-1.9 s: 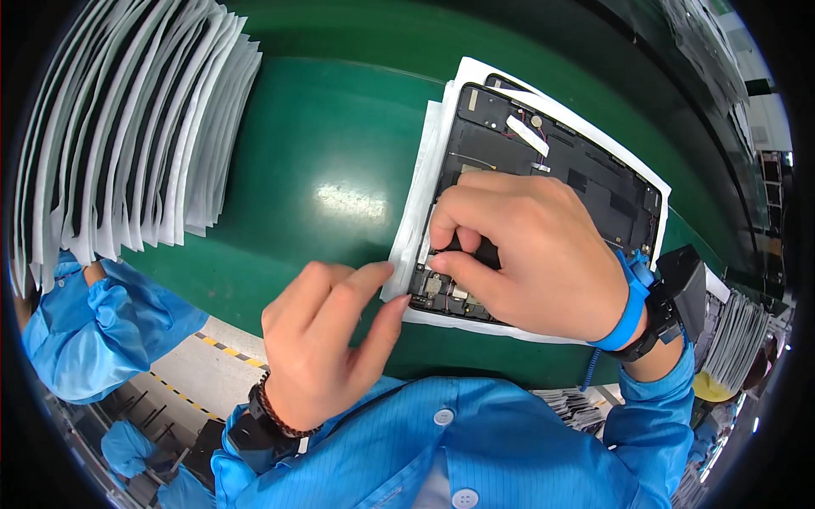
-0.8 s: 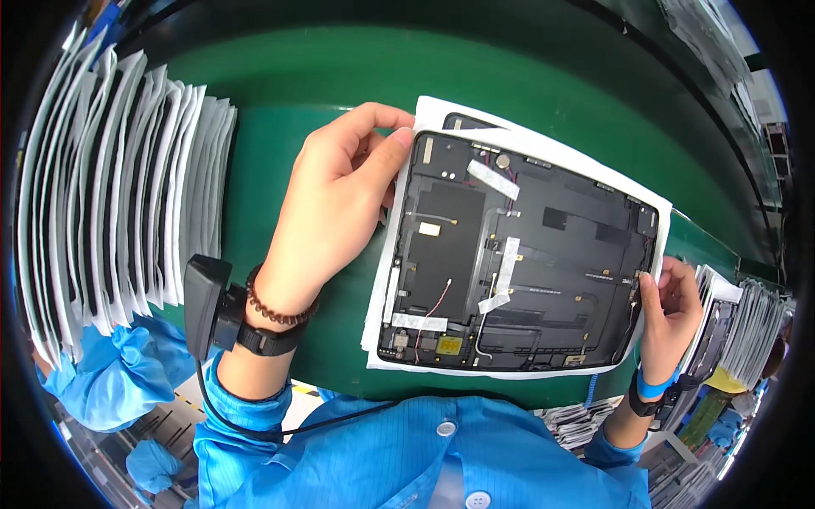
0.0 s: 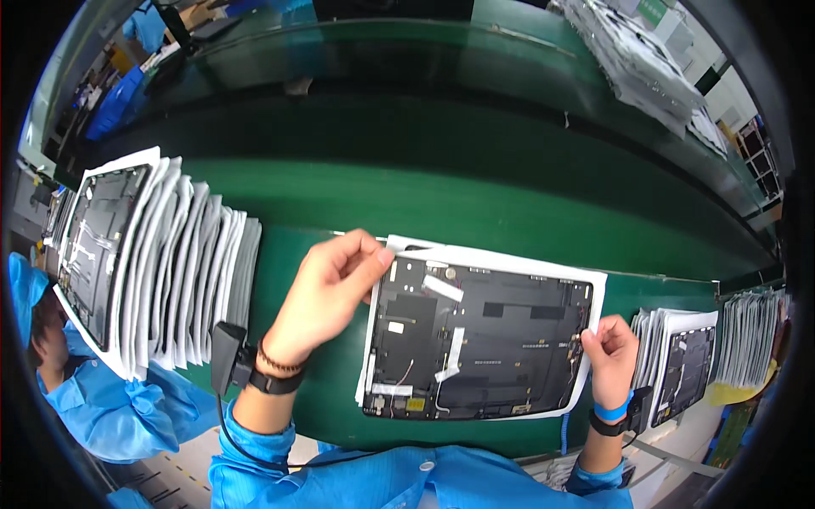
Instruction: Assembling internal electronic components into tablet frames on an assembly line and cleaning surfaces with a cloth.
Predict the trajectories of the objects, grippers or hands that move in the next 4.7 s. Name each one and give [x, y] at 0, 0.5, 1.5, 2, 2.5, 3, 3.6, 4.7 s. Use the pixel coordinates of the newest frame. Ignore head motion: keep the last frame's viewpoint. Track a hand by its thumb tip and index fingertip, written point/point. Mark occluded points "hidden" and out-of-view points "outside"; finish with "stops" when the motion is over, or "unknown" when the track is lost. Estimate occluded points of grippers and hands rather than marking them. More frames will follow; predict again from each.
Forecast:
black tablet frame: [481, 340] [523, 407] [489, 419] [482, 407] [465, 398] [458, 389] [418, 434] [406, 435]
white protective sheet: [481, 335] [528, 386] [490, 407] [478, 392] [461, 387] [453, 383] [413, 428] [399, 431]
left hand: [390, 255]/[387, 272] [379, 415]/[404, 308] [324, 370]/[371, 371] [341, 392]/[367, 353] [339, 380]/[362, 336] [330, 375]/[361, 355] [285, 407]/[308, 368] [271, 406]/[295, 367]
right hand: [583, 331]/[592, 336] [632, 351]/[638, 344] [609, 342]/[618, 340] [605, 340]/[606, 343] [583, 343]/[580, 340] [571, 356]/[560, 339] [559, 410]/[544, 364] [562, 409]/[536, 362]

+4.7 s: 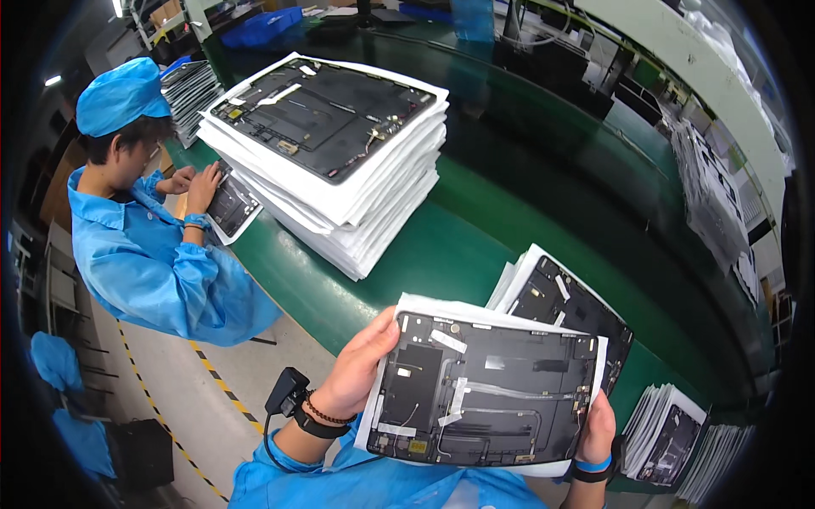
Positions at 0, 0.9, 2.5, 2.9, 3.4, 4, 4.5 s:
black tablet frame: [484, 392] [481, 389] [486, 390] [479, 392] [423, 395] [397, 369] [411, 370]
white protective sheet: [483, 386] [479, 382] [478, 385] [470, 386] [414, 385] [390, 360] [404, 360]
left hand: [397, 323]/[421, 305] [376, 315]/[399, 292] [393, 331]/[411, 302] [382, 339]/[397, 303] [300, 323]/[323, 281] [280, 321]/[310, 272] [289, 329]/[314, 272]
right hand: [596, 408]/[580, 377] [594, 409]/[578, 385] [608, 387]/[583, 378] [616, 384]/[600, 368] [610, 404]/[570, 362] [553, 405]/[554, 330] [569, 408]/[561, 334]

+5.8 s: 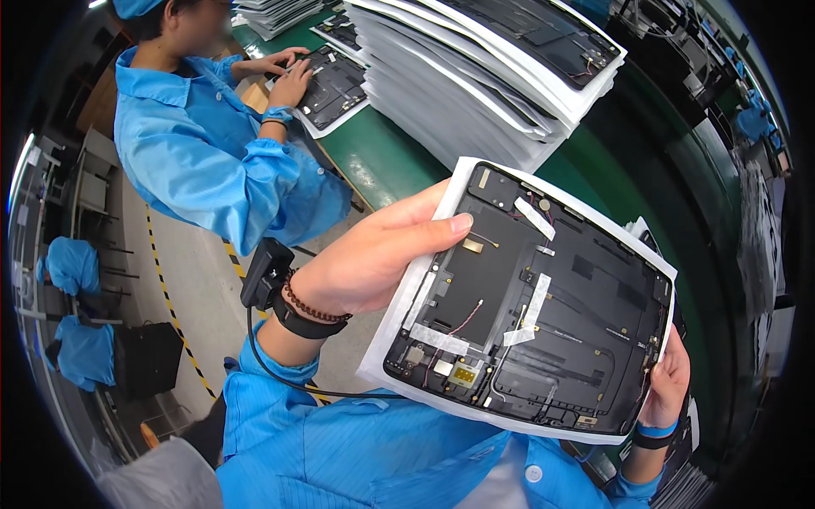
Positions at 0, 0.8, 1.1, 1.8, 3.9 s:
black tablet frame: [541, 305] [545, 310] [541, 325] [551, 305] [486, 84]
white protective sheet: [535, 304] [538, 308] [535, 320] [545, 301] [486, 90]
right hand: [656, 363]/[653, 309] [658, 367]/[657, 312] [658, 383]/[664, 320] [668, 377]/[679, 317] [562, 140]/[553, 132]

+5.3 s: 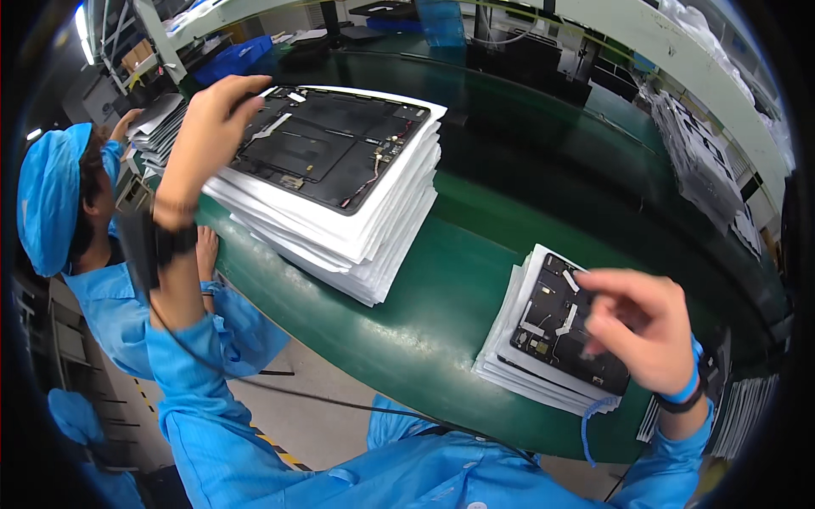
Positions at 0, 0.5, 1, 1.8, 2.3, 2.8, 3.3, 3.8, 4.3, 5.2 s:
left hand: [254, 107]/[259, 84] [324, 241]/[299, 167] unknown
right hand: [586, 323]/[576, 279] [565, 341]/[565, 331] [529, 337]/[531, 321] [530, 325]/[533, 317] stops

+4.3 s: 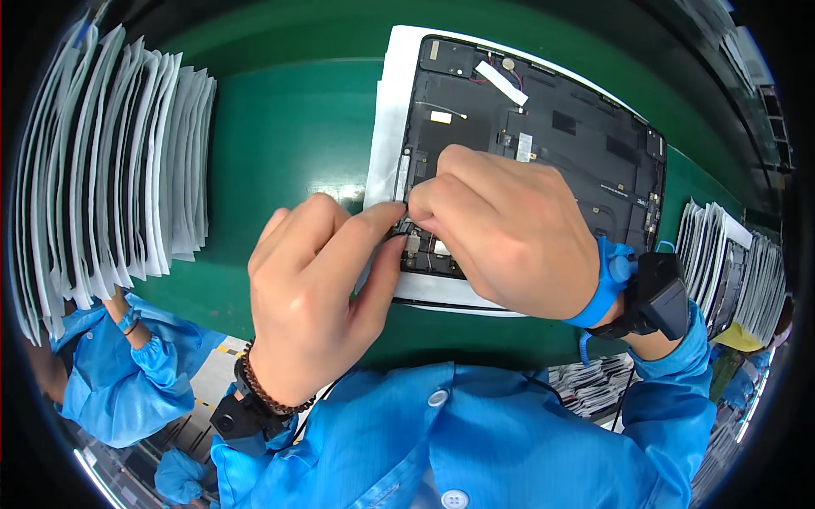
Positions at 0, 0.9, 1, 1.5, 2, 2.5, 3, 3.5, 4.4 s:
left hand: [371, 243]/[384, 213] [380, 238]/[387, 226] [385, 237]/[393, 224] [389, 240]/[396, 223] [397, 258]/[381, 233] [399, 295]/[373, 285] [412, 284]/[396, 293] [385, 290]/[407, 267] [392, 297]/[414, 240]
right hand: [439, 222]/[437, 211] [443, 216]/[445, 206] [443, 213]/[448, 202] [443, 210]/[446, 202] [449, 221]/[429, 210] [477, 246]/[450, 229] [488, 257]/[441, 223] [479, 269]/[455, 228] [444, 226]/[448, 211]

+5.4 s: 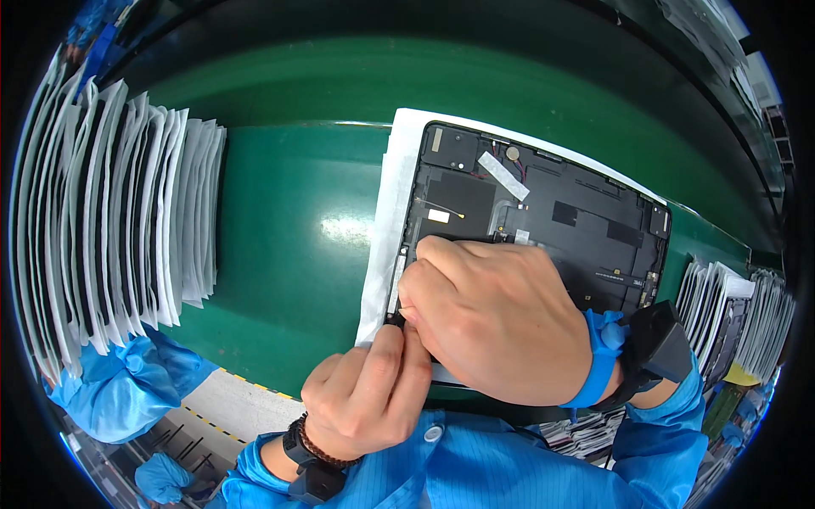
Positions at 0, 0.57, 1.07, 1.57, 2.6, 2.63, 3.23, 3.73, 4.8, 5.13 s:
right hand: [425, 311]/[440, 304] [424, 308]/[436, 304] [431, 306]/[443, 297] [431, 302]/[443, 298] [428, 299]/[433, 288] [427, 299]/[432, 288] [432, 299]/[446, 287] [435, 297]/[445, 284] [483, 333]/[457, 310] [478, 330]/[446, 308]

